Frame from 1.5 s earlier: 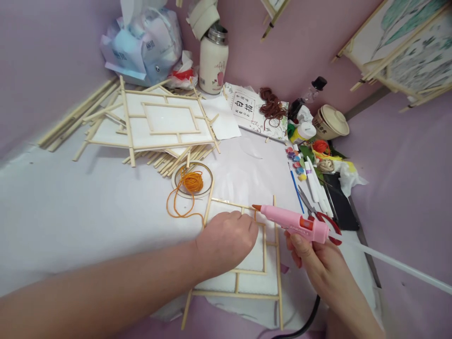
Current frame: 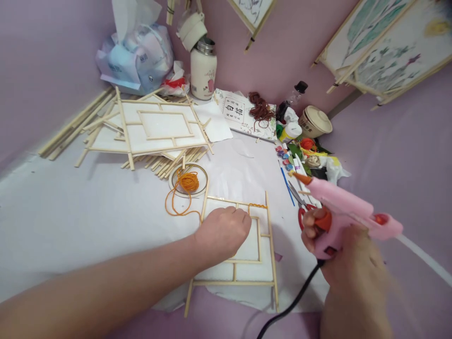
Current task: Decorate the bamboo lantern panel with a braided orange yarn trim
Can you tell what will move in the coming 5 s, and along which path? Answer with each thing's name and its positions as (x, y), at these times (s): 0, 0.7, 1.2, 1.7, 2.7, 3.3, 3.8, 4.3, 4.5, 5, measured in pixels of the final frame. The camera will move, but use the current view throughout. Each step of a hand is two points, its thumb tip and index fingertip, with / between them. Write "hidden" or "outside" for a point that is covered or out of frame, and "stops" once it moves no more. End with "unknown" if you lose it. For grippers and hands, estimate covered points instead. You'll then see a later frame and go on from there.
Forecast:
pink hot glue gun: (340, 211) (283, 193) (275, 183) stops
coiled orange yarn strand: (256, 206) (235, 246) (230, 242) (229, 239) (226, 232) stops
left hand: (233, 229)/(240, 229) (243, 220)/(239, 223) (240, 215)/(236, 217) (244, 205)/(234, 208) (249, 192)/(245, 194) stops
right hand: (346, 215)/(313, 218) (286, 198)/(280, 202) (279, 186)/(284, 202) (269, 209)/(256, 203) (266, 211)/(252, 205) stops

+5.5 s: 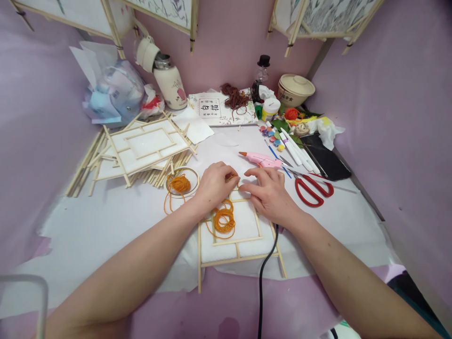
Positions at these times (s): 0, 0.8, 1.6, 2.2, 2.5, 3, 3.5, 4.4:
coiled orange yarn strand: (224, 219) (222, 219) (221, 218) (222, 221) (227, 230) stops
left hand: (236, 177)/(237, 179) (240, 179)/(241, 180) (238, 179)/(238, 179) (233, 185)/(234, 188) (236, 195)/(235, 199) stops

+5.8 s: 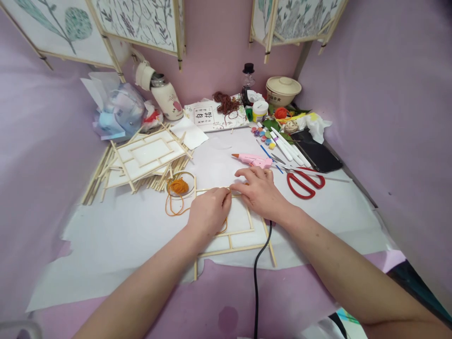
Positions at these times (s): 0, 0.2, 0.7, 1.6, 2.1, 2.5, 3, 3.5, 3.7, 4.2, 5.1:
coiled orange yarn strand: (223, 226) (220, 221) (217, 217) (217, 216) (218, 216) (217, 216) (217, 213) (216, 215) (215, 218) (176, 255) (175, 227)
left hand: (228, 195)/(228, 197) (226, 191)/(226, 194) (224, 183)/(226, 185) (223, 181)/(225, 183) (222, 182)/(223, 183) (222, 182)/(223, 183) (221, 181)/(222, 179) (218, 181)/(220, 172) (218, 182)/(220, 174) (220, 186)/(221, 178) (214, 191)/(214, 187)
right hand: (241, 191)/(232, 190) (243, 191)/(231, 188) (240, 190)/(231, 191) (244, 189)/(232, 187) (241, 189)/(231, 190) (243, 189)/(231, 187) (241, 189)/(231, 187) (220, 222)/(217, 211) (222, 213)/(220, 215) (213, 225)/(205, 226) (253, 175)/(249, 175)

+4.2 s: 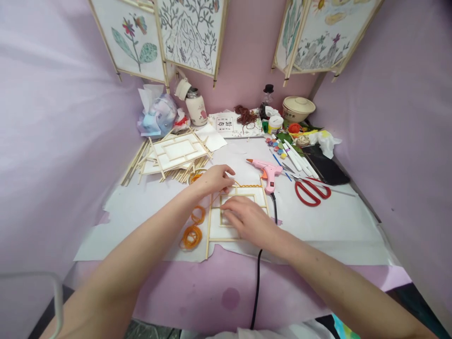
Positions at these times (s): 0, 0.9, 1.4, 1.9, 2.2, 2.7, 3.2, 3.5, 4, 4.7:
pink hot glue gun: (269, 170) (269, 170) (269, 170) (260, 163) (269, 153) (286, 170) (273, 182) (269, 183) (265, 186) (261, 189)
coiled orange yarn strand: (192, 235) (194, 212) (192, 212) (195, 241) (195, 242) (195, 215) (196, 214) (196, 214) (192, 212) (229, 181)
left hand: (235, 183)/(235, 177) (229, 187)/(229, 184) (229, 189)/(229, 185) (223, 192)/(223, 185) (220, 191)/(223, 185) (234, 196)/(237, 195) (237, 201)/(239, 202) (236, 200)/(238, 201) (225, 188)/(228, 188) (224, 181)/(227, 182)
right hand: (227, 212)/(220, 213) (265, 176)/(261, 177) (265, 175)/(271, 182) (263, 167)/(260, 175) (265, 167)/(270, 167) (269, 181)/(269, 179) (261, 190)/(263, 190) (260, 190)/(260, 196) (258, 192)/(260, 201) (252, 196)/(256, 204)

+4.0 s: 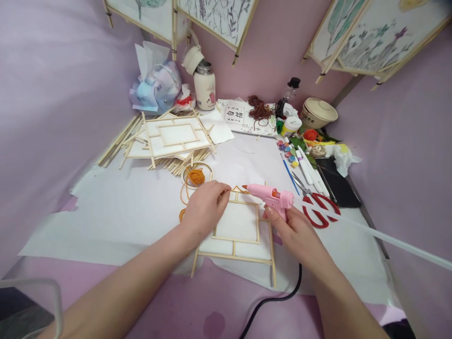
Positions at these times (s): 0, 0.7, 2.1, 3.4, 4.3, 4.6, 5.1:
pink hot glue gun: (274, 198) (266, 202) (268, 201) (267, 201) (269, 199) (264, 200) (263, 199)
coiled orange yarn strand: (183, 216) (232, 183) stops
left hand: (227, 192)/(230, 192) (227, 183)/(229, 184) stops
right hand: (268, 207)/(265, 214) (259, 210)/(260, 217) (262, 212)/(266, 224) (259, 211)/(262, 218) (261, 211)/(264, 220) (256, 210)/(261, 218) (255, 210)/(259, 217)

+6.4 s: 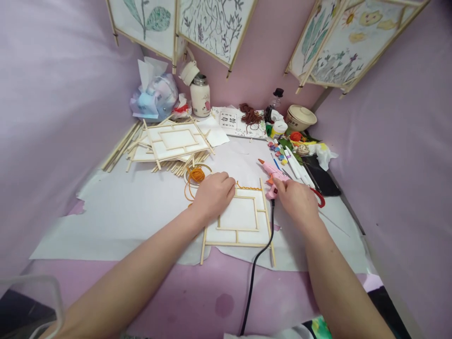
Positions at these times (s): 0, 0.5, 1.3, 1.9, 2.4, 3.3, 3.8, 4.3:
coiled orange yarn strand: (238, 186) (192, 209) (192, 209) (192, 208) (192, 230) (196, 225) stops
left hand: (233, 185)/(232, 187) (235, 198)/(234, 201) (236, 201)/(235, 202) (235, 200)/(235, 201) (228, 176)/(228, 179) stops
right hand: (275, 179)/(281, 192) (253, 193)/(242, 184) (250, 196)/(238, 188) (250, 195)/(239, 185) (249, 197)/(238, 191) (250, 196)/(238, 190) stops

